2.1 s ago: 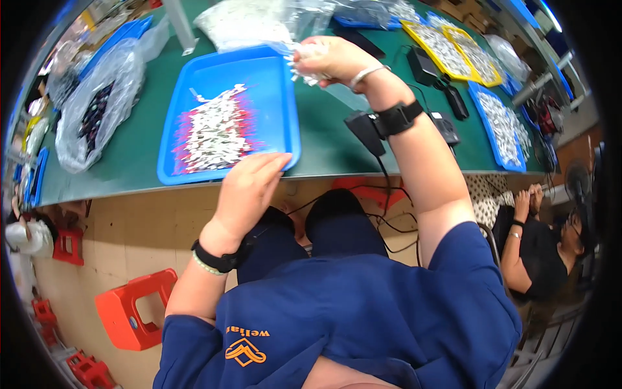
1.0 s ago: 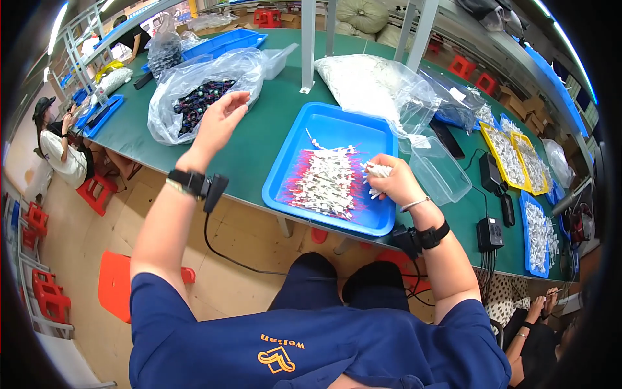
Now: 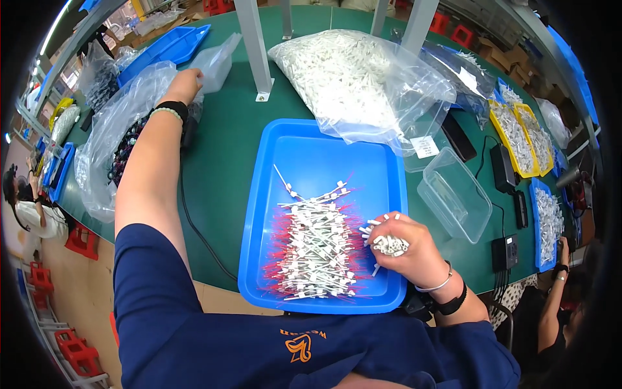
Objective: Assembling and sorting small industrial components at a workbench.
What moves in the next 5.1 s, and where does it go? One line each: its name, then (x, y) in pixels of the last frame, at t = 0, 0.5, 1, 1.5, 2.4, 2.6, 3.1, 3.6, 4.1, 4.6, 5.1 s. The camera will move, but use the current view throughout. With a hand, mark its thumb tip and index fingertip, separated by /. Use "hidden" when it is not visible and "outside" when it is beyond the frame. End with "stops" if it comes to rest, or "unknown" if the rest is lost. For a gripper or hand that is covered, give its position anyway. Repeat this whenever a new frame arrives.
bunch of small white sleeves: (386, 243) (386, 242) (386, 242) (386, 242) (383, 238) (382, 238) (387, 231) (392, 238) (389, 247) (391, 231) (411, 193)
clear plastic container: hidden hidden hidden (221, 57) (221, 57) (221, 57) (221, 57) (221, 57) (220, 52) (185, 30) (349, 347)
clear plastic container with lid: (216, 64) (219, 68) (218, 64) (207, 49) (222, 101) (225, 93) (219, 92) stops
left hand: (200, 85)/(200, 76) (207, 87)/(206, 84) (203, 79)/(205, 73) (191, 71)/(191, 62) (213, 129)/(214, 122) (209, 114)/(211, 110) (196, 107)/(197, 101) (195, 72)/(199, 63) (211, 60)/(208, 67) (136, 46)/(145, 45) (260, 337)/(272, 327)
right hand: (376, 254)/(373, 239) (375, 252)/(373, 238) (375, 252)/(372, 238) (375, 252)/(372, 238) (374, 248)/(373, 234) (374, 248)/(372, 234) (373, 243)/(373, 231) (379, 247)/(378, 236) (375, 256)/(375, 240) (373, 244)/(371, 229) (393, 206)/(392, 187)

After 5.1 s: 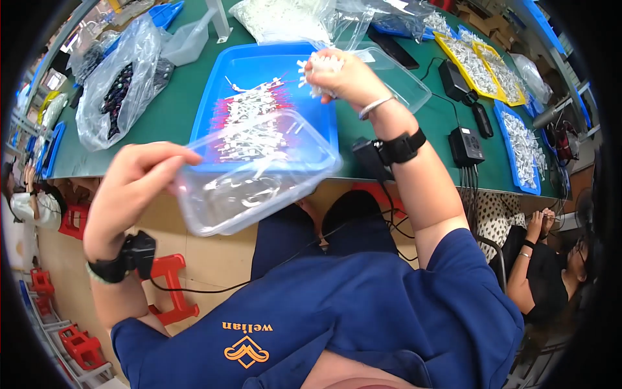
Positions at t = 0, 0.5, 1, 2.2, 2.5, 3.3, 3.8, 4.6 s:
bunch of small white sleeves: (322, 67) (364, 121) (365, 142) (409, 158) (452, 110) (457, 121) (428, 82) (410, 159)
clear plastic container: (258, 173) (361, 136) (371, 133) (417, 145) (456, 99) (462, 109) (435, 71) (418, 144)
clear plastic container: (397, 80) (397, 80) (397, 80) (397, 80) (377, 87) (370, 99) (382, 117) (379, 84)
left hand: (178, 157)/(194, 163) (320, 115)/(321, 117) (315, 102)/(321, 89) (301, 114)/(304, 100) (361, 112)/(372, 96) (346, 124)/(347, 119) (352, 151)/(367, 135) (345, 104)/(356, 84)
right hand: (306, 76)/(306, 66) (356, 138)/(345, 120) (360, 142)/(351, 123) (419, 174)/(420, 168) (459, 124)/(459, 115) (463, 145)/(461, 135) (442, 89)/(440, 80) (436, 174)/(430, 165)

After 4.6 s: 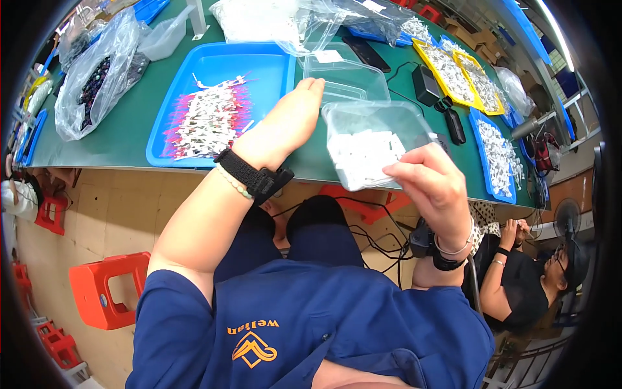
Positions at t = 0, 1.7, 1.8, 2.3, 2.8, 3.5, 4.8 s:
bunch of small white sleeves: (364, 156) (332, 148) stops
clear plastic container: (377, 142) (340, 137) stops
white cable with red wire ends: hidden hidden hidden hidden hidden (196, 123) (259, 205)
small white sleeve: (250, 124) (250, 124) (250, 124) (251, 125) (255, 116) (262, 104) (289, 234)
left hand: (312, 103)/(326, 84) (199, 147)/(203, 134) (207, 146)/(211, 132) (221, 147)/(220, 140) (218, 145)/(219, 138) (204, 124)/(206, 125) (270, 214)/(274, 208)
right hand: (399, 176)/(391, 165) (274, 125)/(270, 121) (277, 128)/(273, 123) (268, 122)/(261, 115) (268, 125)/(263, 123) (276, 103)/(273, 99) (295, 224)/(291, 213)

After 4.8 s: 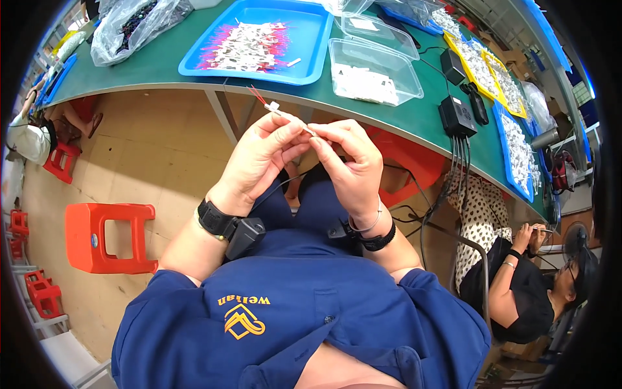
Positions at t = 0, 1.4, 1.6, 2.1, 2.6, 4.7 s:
white cable with red wire ends: (282, 114) (299, 132) (288, 118) (286, 119) (287, 118) (302, 132)
small white sleeve: (311, 131) (306, 138) (301, 125) (298, 127) (298, 126) (309, 136)
left hand: (291, 125)/(296, 122) (288, 132)/(295, 128) (274, 116)/(282, 114) (274, 120)/(278, 113) (275, 119)/(279, 110) (283, 125)/(285, 118)
right hand: (316, 143)/(314, 127) (308, 144)/(313, 123) (301, 148)/(311, 121) (314, 137)/(312, 137) (311, 135)/(310, 136) (307, 140)/(310, 131)

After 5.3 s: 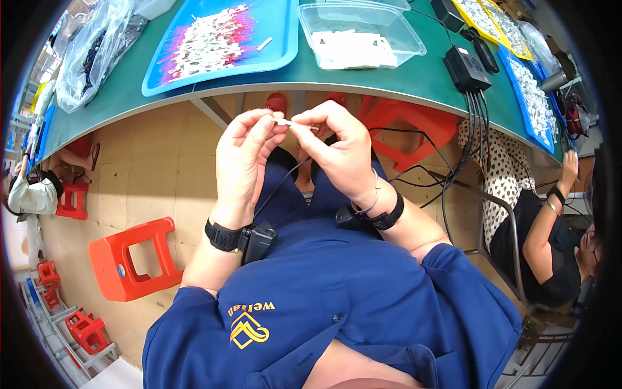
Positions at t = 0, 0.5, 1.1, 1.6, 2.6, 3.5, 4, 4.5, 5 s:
white cable with red wire ends: (291, 124) (288, 118) (287, 118) (292, 118) (307, 112) (293, 103) (298, 111) outside (360, 6)
small white sleeve: (299, 125) (295, 119) (295, 118) (299, 119) (316, 114) (308, 107) (305, 114) outside hidden
left hand: (263, 119)/(267, 111) (254, 117)/(264, 109) (257, 117)/(264, 109) (271, 121)/(274, 106) (276, 109)/(282, 101) (271, 103)/(282, 95) (276, 110)/(288, 102) (243, 102)/(244, 82) (237, 106)/(239, 89)
right hand: (296, 130)/(298, 122) (299, 128)/(300, 118) (305, 124)/(303, 117) (308, 124)/(306, 111) (304, 127)/(305, 101) (312, 118)/(314, 105) (311, 119)/(312, 119) outside (364, 8)/(363, 6)

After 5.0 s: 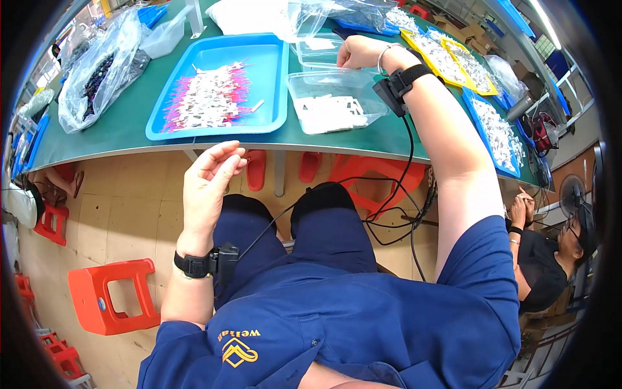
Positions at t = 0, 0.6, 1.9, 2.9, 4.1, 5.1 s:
bunch of small white sleeves: (330, 114) (330, 114) (314, 121) (336, 124) stops
clear plastic container: (338, 101) (338, 101) (324, 109) (340, 113) stops
white cable with red wire ends: hidden hidden hidden hidden (198, 89) (240, 164)
small white sleeve: (258, 105) (258, 105) (258, 105) (258, 105) hidden (267, 167)
left hand: (234, 160)/(236, 144) (242, 167)/(243, 151) (244, 164)/(248, 150) (192, 124)/(193, 108) (203, 91)/(202, 81) (218, 167)/(222, 153)
right hand: (343, 70)/(342, 68) (353, 76)/(359, 71) (364, 96)/(357, 79) (357, 84)/(358, 71) (270, 107)/(265, 102) (273, 178)/(269, 167)

